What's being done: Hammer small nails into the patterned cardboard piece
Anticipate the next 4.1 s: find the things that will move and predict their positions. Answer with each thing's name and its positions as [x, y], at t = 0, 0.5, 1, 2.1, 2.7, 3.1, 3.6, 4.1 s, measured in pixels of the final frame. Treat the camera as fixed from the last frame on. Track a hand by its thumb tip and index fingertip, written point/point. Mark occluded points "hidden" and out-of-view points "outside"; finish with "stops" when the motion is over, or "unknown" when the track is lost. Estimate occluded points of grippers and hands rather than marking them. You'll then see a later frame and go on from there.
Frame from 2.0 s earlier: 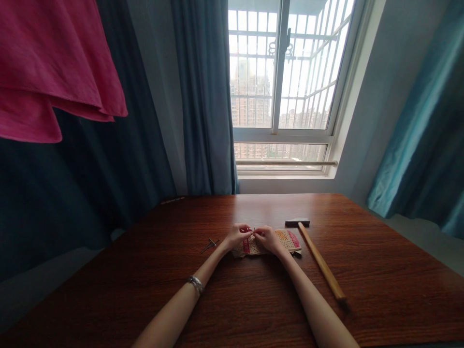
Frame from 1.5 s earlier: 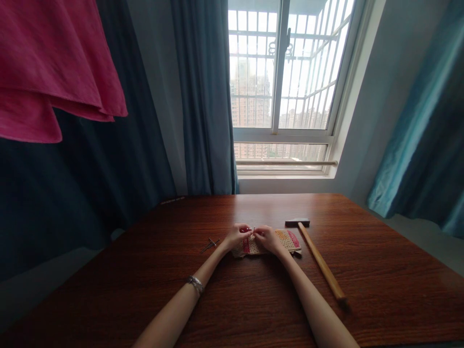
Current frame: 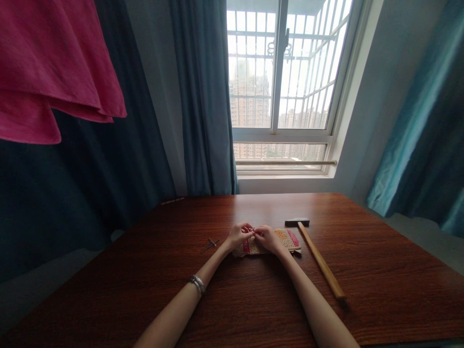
wooden-handled hammer: [317, 256] [317, 256] [314, 252] [296, 250] [285, 251] stops
right hand: [255, 234]/[253, 238] [255, 235]/[252, 237] [299, 232]/[299, 227] [279, 231]/[276, 227] [268, 232]/[264, 225] stops

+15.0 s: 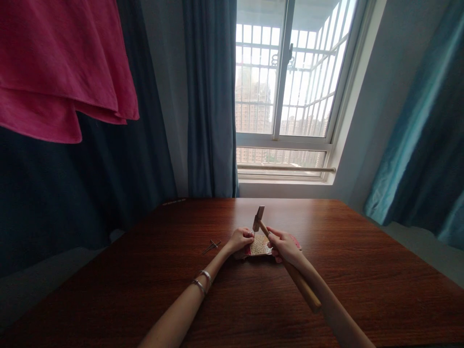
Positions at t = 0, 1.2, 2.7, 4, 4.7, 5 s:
right hand: [269, 234]/[266, 225] [268, 233]/[265, 224] [278, 231]/[279, 222] [273, 234]/[274, 224] [266, 233]/[263, 224] [265, 232]/[262, 223]

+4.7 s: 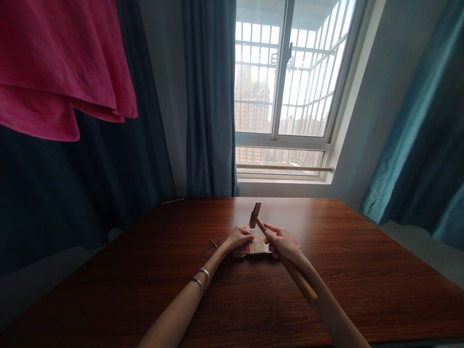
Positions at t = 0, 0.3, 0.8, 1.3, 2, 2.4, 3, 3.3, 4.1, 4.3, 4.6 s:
wooden-handled hammer: [281, 253] [279, 254] [278, 254] [278, 256] [279, 246] [290, 247] [285, 252] stops
right hand: [265, 231]/[262, 223] [264, 231]/[261, 222] [262, 230]/[260, 222] [262, 232]/[259, 223] [273, 226]/[271, 216] [284, 226]/[285, 218] [279, 231]/[279, 222] stops

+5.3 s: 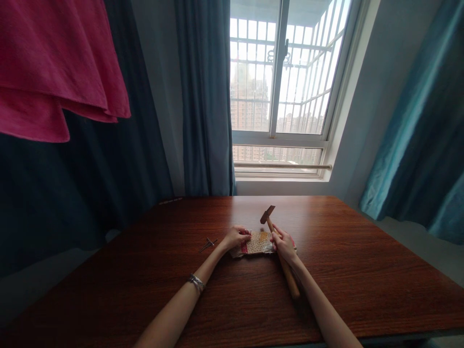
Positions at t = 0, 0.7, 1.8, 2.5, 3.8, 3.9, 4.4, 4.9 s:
wooden-handled hammer: [281, 252] [278, 256] [280, 251] [283, 248] [286, 254] [286, 254] [283, 252] [292, 251]
right hand: [273, 232]/[273, 223] [263, 233]/[261, 223] [265, 229]/[261, 222] [271, 227]/[272, 218] [278, 232]/[280, 224] [278, 233]/[279, 224] [273, 231]/[273, 221] [280, 229]/[280, 219]

